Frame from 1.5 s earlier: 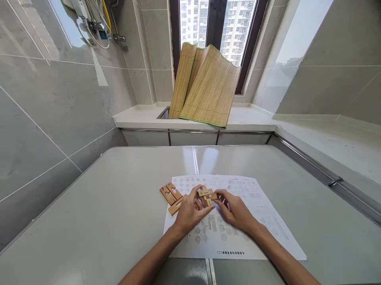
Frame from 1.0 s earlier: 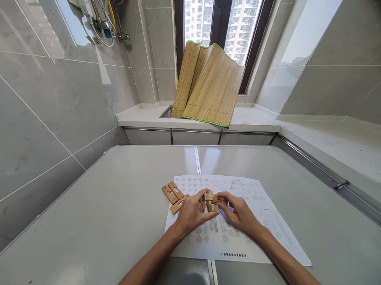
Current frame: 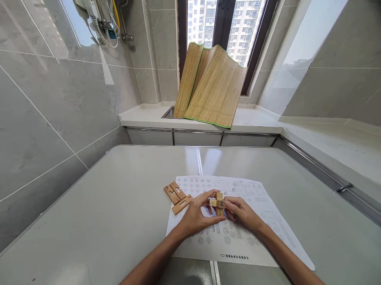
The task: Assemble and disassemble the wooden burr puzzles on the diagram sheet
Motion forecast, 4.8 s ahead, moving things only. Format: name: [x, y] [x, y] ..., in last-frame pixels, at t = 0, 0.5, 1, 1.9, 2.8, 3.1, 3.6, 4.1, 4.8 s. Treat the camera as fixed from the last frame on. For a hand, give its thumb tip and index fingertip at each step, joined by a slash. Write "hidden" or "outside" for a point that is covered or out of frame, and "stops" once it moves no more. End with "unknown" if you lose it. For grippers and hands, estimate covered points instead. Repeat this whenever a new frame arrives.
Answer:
small light wooden burr puzzle: [218, 203] [238, 191] [252, 181] [255, 181] stops
slotted brown wooden slat: [182, 204] [182, 204] [182, 204] [190, 210] [207, 220] [211, 218] [230, 183] [219, 192] [216, 199]
notched brown wooden slat: [178, 191] [178, 191] [178, 191] [181, 195] [190, 202] [189, 195] [210, 187] [208, 193] [206, 197]
notched brown wooden slat: [171, 195] [171, 195] [171, 195] [179, 207] [189, 219] [201, 207] stops
left hand: [226, 220]/[221, 191] [223, 214]/[222, 200] [218, 209]/[221, 209] [173, 197]/[178, 189] [183, 218]/[180, 218] [188, 194]/[186, 197] [205, 187]/[206, 193] [204, 190]/[201, 196] [203, 193]/[198, 199]

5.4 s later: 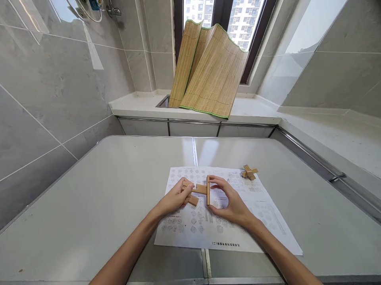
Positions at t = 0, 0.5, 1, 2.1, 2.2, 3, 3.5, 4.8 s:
slotted brown wooden slat: [208, 191] [208, 191] [205, 194] [205, 195] [205, 194] [205, 194] [188, 177] hidden
notched brown wooden slat: [198, 189] [198, 190] [200, 194] [200, 194] [200, 193] [200, 193] [185, 177] hidden
left hand: [195, 183]/[190, 191] [196, 186]/[191, 192] [202, 189]/[196, 196] [202, 190]/[197, 196] [202, 190]/[197, 196] [201, 188]/[196, 194] [181, 172]/[183, 178] [190, 185]/[192, 185]
right hand: [210, 204]/[209, 181] [211, 206]/[208, 183] [209, 208]/[206, 185] [209, 207]/[206, 185] [208, 207]/[207, 185] [208, 208]/[209, 182] [192, 204]/[193, 196] [209, 181]/[204, 170]

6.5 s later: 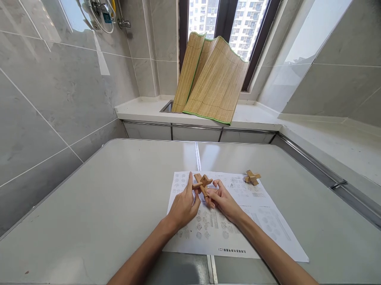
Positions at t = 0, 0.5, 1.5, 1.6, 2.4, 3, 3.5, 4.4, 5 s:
brown flat-slat burr puzzle: [202, 184] [232, 170] stops
left hand: [197, 196]/[191, 173] [196, 196]/[198, 179] [198, 201]/[206, 202] stops
right hand: [209, 188]/[216, 188] [235, 172]/[240, 179] [205, 188]/[209, 191] [205, 188]/[209, 191] [204, 190]/[207, 192] [205, 189]/[208, 192] [205, 189]/[208, 191] [209, 183]/[213, 187] [239, 172]/[240, 176]

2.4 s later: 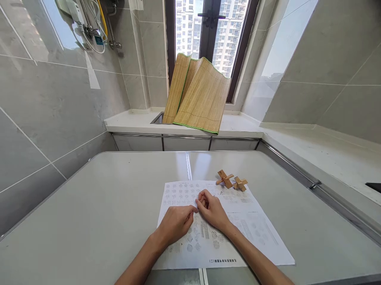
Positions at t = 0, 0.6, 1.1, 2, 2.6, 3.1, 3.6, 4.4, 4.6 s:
small light wooden burr puzzle: [240, 184] [240, 184] [240, 184] [240, 184] [240, 184] [240, 183] [241, 184] [194, 202] [194, 202]
left hand: [190, 214]/[198, 214] [189, 214]/[197, 214] [190, 214]/[197, 214] [190, 213]/[197, 214] [190, 213]/[197, 214] [190, 213]/[197, 214] [190, 213]/[197, 214] [197, 208]/[198, 197] [197, 208]/[198, 197]
right hand: [196, 201]/[199, 203] [197, 201]/[200, 203] [197, 200]/[200, 202] [200, 194]/[204, 198] [228, 181]/[230, 185] [233, 182]/[242, 184] [238, 183]/[245, 183] [205, 196]/[205, 204] [202, 201]/[199, 201]

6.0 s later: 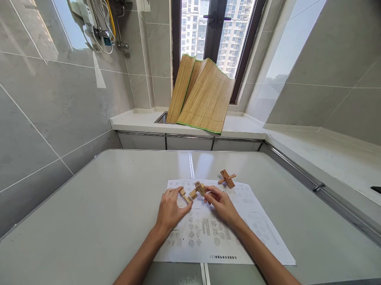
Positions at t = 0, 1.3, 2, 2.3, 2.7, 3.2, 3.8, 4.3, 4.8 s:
small light wooden burr puzzle: [198, 190] [197, 193] [192, 198] hidden hidden hidden hidden hidden hidden
notched light wooden block: [185, 196] hidden [165, 194] stops
notched light wooden block: hidden hidden hidden [187, 193] [188, 200] [189, 201] [186, 205] [184, 200] [173, 193]
notched light wooden block: hidden hidden hidden [202, 188] [199, 196] [195, 200] [191, 202] [188, 199] [178, 191]
left hand: [190, 203]/[186, 189] [191, 197]/[191, 198] [189, 200]/[189, 202] [185, 199]/[183, 203] [191, 207]/[186, 209] [196, 214]/[180, 182] [195, 211]/[194, 193] [194, 207]/[188, 193] [182, 196]/[179, 185]
right hand: [205, 195]/[201, 189] [204, 200]/[199, 194] [199, 205]/[198, 189] [204, 196]/[205, 186] [202, 202]/[202, 200] [199, 208]/[197, 205] [200, 209]/[192, 202] [201, 206]/[196, 199] [201, 205]/[197, 200]

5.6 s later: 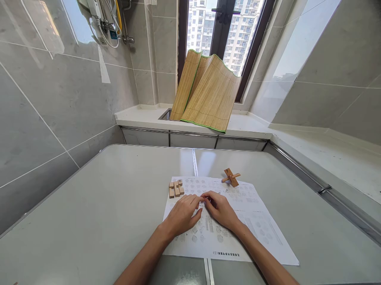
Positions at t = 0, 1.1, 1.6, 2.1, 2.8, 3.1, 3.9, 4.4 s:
brown flat-slat burr puzzle: [231, 177] [231, 177] [231, 177] [231, 177] [228, 178] [220, 180] [201, 199] [200, 201]
left hand: [199, 210]/[206, 205] [198, 208]/[204, 204] [199, 208]/[205, 203] [198, 209]/[204, 202] [199, 209]/[204, 204] [199, 208]/[204, 201] [207, 212]/[199, 187] [208, 215]/[201, 189]
right hand: [206, 199]/[201, 201] [206, 200]/[201, 201] [206, 199]/[202, 201] [227, 184]/[232, 177] [231, 180]/[228, 179] [228, 180]/[227, 186] [209, 197]/[206, 196] [208, 197]/[204, 198]

